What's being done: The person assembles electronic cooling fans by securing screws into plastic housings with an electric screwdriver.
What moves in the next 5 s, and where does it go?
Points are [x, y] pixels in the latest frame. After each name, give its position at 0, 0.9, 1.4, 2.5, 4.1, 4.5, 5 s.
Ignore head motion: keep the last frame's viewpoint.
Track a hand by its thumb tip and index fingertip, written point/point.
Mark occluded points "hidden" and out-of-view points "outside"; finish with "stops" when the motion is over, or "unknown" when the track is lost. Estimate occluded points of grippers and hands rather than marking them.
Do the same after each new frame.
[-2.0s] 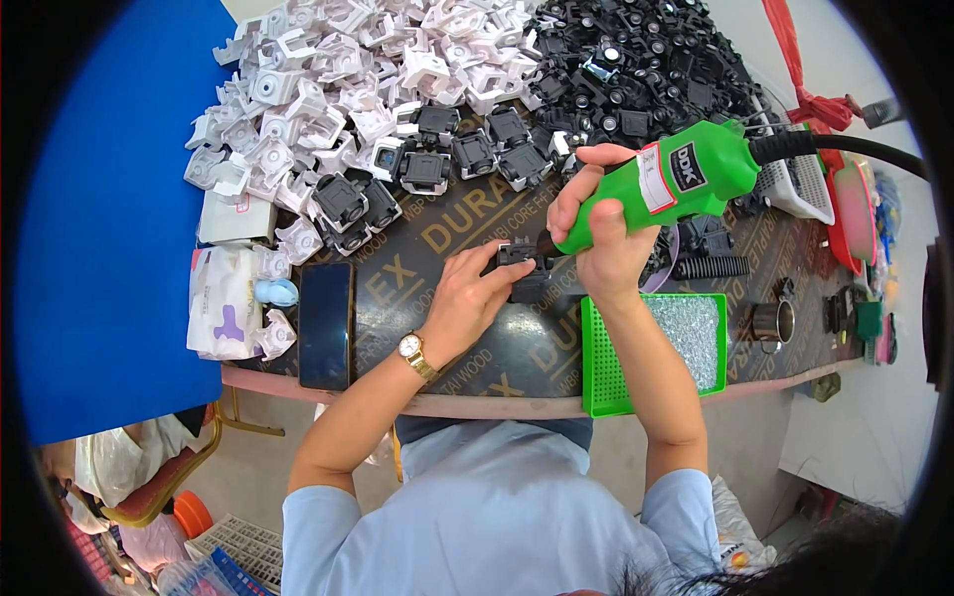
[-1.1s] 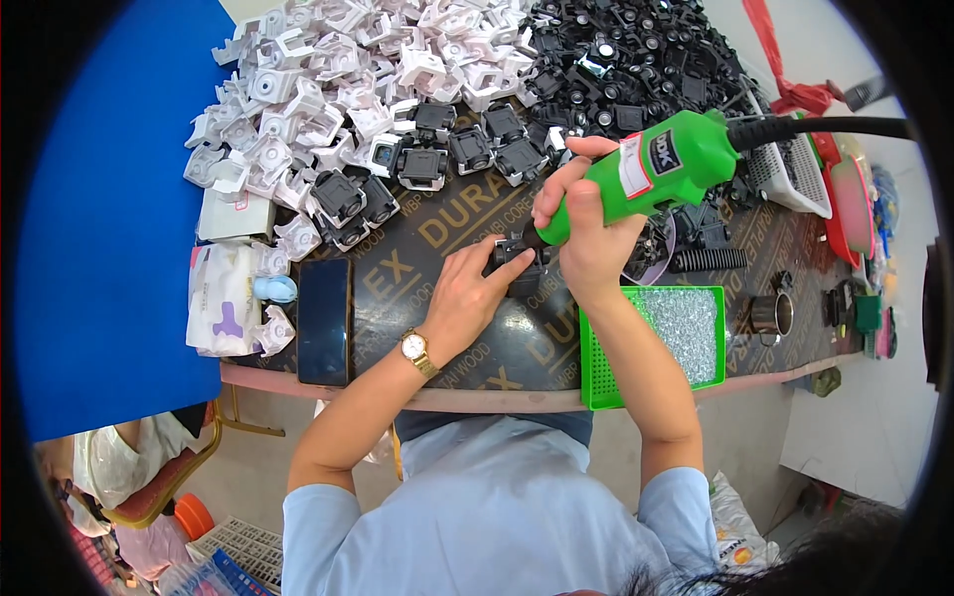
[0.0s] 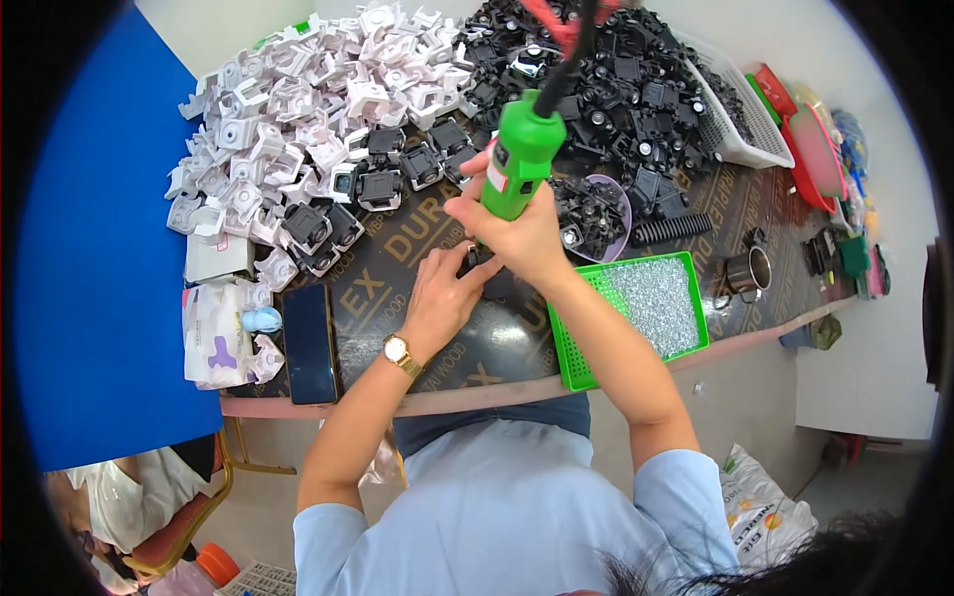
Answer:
green electric screwdriver: [519, 161] [718, 337] [712, 343] [580, 152] [543, 146] [542, 153] [723, 293]
right hand: [448, 210]/[471, 170] [694, 376]/[674, 304] [675, 380]/[670, 311] [495, 197]/[505, 143] [468, 195]/[482, 166] [469, 190]/[488, 165] [712, 314]/[685, 255]

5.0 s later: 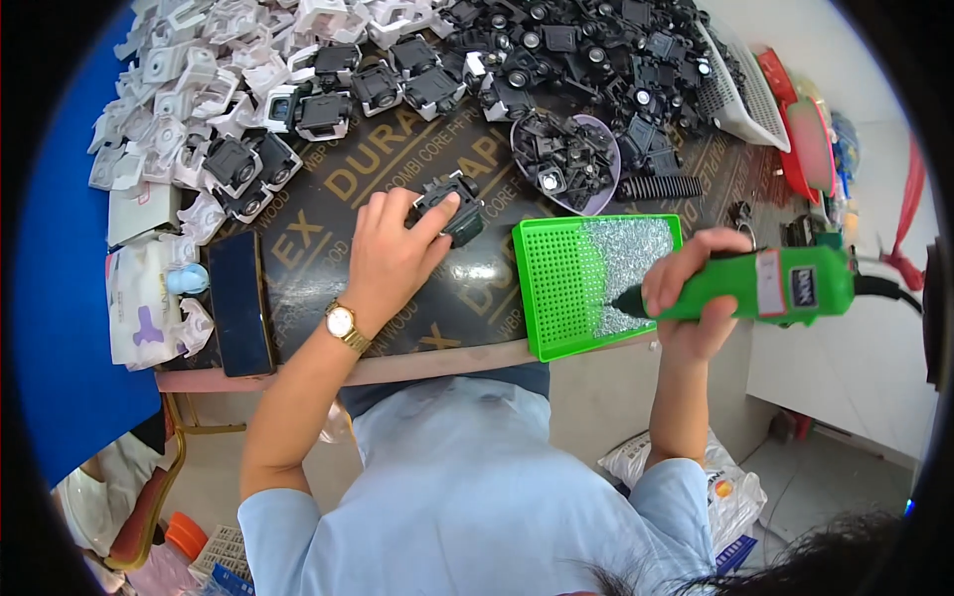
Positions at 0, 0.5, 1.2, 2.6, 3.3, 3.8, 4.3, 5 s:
green electric screwdriver: [745, 288] [714, 319] [751, 257] [585, 121] [715, 238] [706, 233] [609, 178] [566, 189]
black and white plastic housing: [449, 209] [452, 211] [455, 212] [455, 219] [453, 219] [453, 220] [463, 224] [463, 221]
left hand: [439, 241]/[455, 201] [440, 242]/[458, 201] [447, 248]/[461, 205] [454, 255]/[460, 217] [444, 252]/[458, 210] [443, 251]/[454, 210] [453, 257]/[465, 216] [463, 255]/[457, 232]
right hand: [734, 312]/[702, 231] [689, 340]/[680, 266] [755, 293]/[699, 180] [471, 145]/[488, 108] [696, 253]/[684, 186] [670, 246]/[669, 184] [559, 226]/[522, 107] [453, 209]/[480, 155]

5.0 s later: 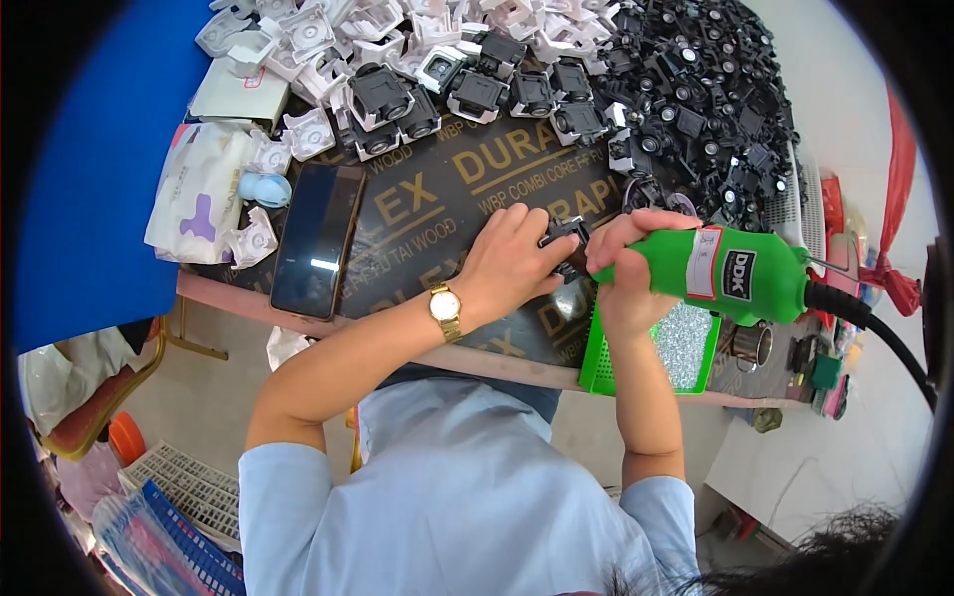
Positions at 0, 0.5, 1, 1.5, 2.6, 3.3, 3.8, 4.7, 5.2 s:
green electric screwdriver: [701, 268] [764, 298] [766, 344] [760, 341] [760, 350] [756, 350] [757, 337] [778, 378] [784, 365]
black and white plastic housing: [563, 247] [567, 248] [444, 339] [302, 367] [283, 340] hidden hidden hidden hidden
black and white plastic housing: [379, 94] [379, 94] [379, 94] [379, 94] [379, 94] [379, 94] [379, 94] [382, 99] [507, 257]
left hand: [549, 277]/[558, 255] [543, 277]/[571, 245] [442, 296]/[467, 289] [297, 347]/[304, 347] [297, 342]/[267, 350] [331, 356]/[313, 337] [347, 343]/[343, 342] [381, 132]/[386, 64] [515, 297]/[505, 232]
right hand: [611, 245]/[642, 210] [745, 319]/[736, 220] [748, 354]/[754, 294] [744, 353]/[750, 295] [750, 360]/[754, 299] [736, 362]/[748, 300] [738, 346]/[745, 287] [774, 394]/[782, 331] [783, 399]/[784, 313]

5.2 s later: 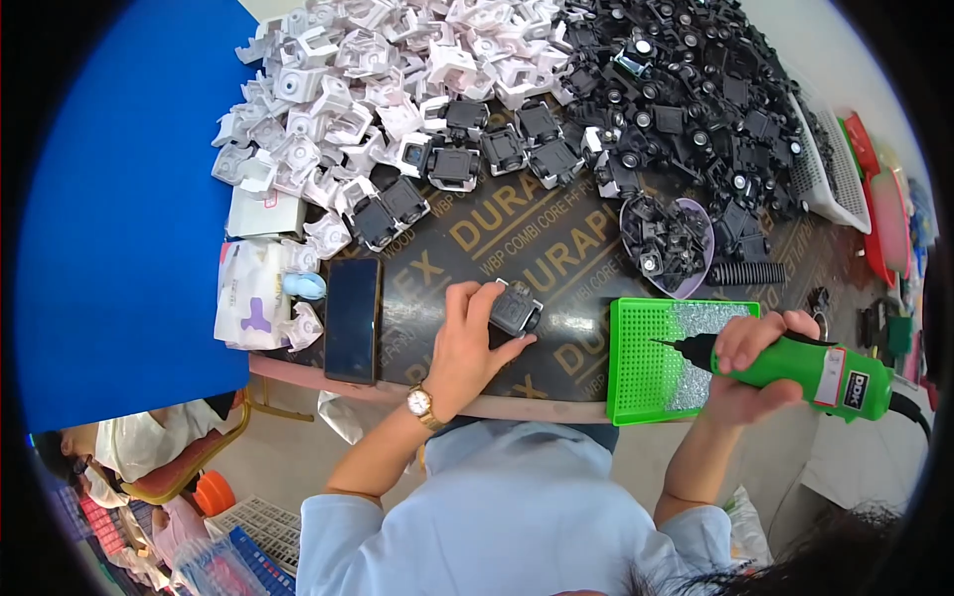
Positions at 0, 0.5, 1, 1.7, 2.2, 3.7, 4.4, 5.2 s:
green electric screwdriver: [797, 371] [779, 380] [781, 360] [663, 198] [605, 186] [770, 341] [773, 353] [772, 349]
black and white plastic housing: [513, 310] [512, 317] [531, 304] [557, 291] [554, 292] [560, 281] stops
left hand: [528, 344]/[503, 289] [510, 342]/[505, 309] [509, 334]/[508, 315] [539, 308]/[560, 284] [540, 303]/[567, 279] [538, 308]/[566, 276] stops
right hand: [798, 412]/[794, 307] [782, 427]/[778, 315] [779, 407]/[769, 285] [578, 238]/[582, 161] [518, 239]/[529, 183] [734, 337]/[746, 288] [739, 355]/[752, 299] [739, 352]/[751, 297]

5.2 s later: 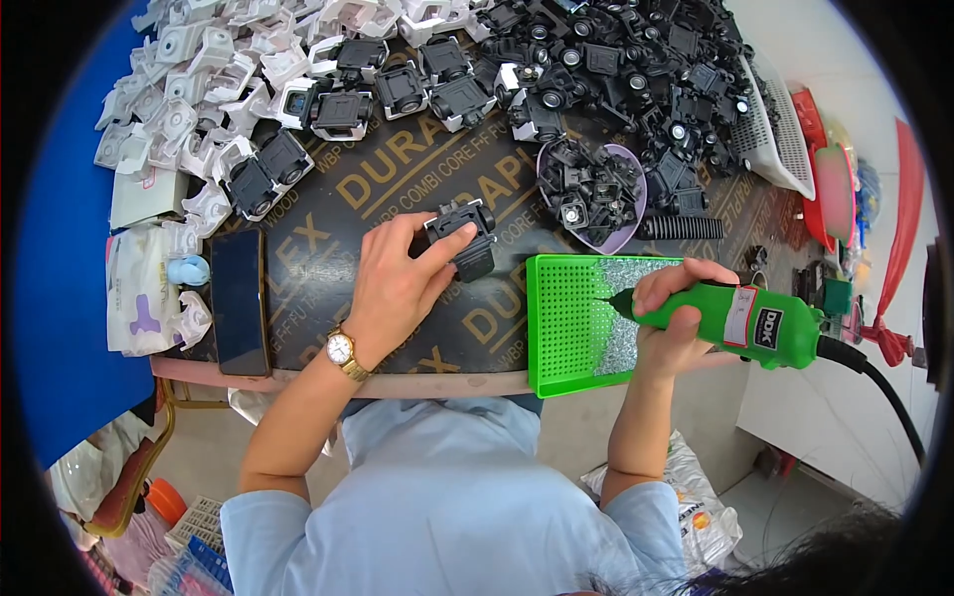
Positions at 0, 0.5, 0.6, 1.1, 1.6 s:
green electric screwdriver: [726, 317] [670, 206] [647, 183] [614, 153] [624, 137]
right hand: [688, 321]/[698, 256] [624, 231]/[595, 102] [588, 211]/[568, 94] [513, 189]/[511, 109] [543, 140]/[540, 117]

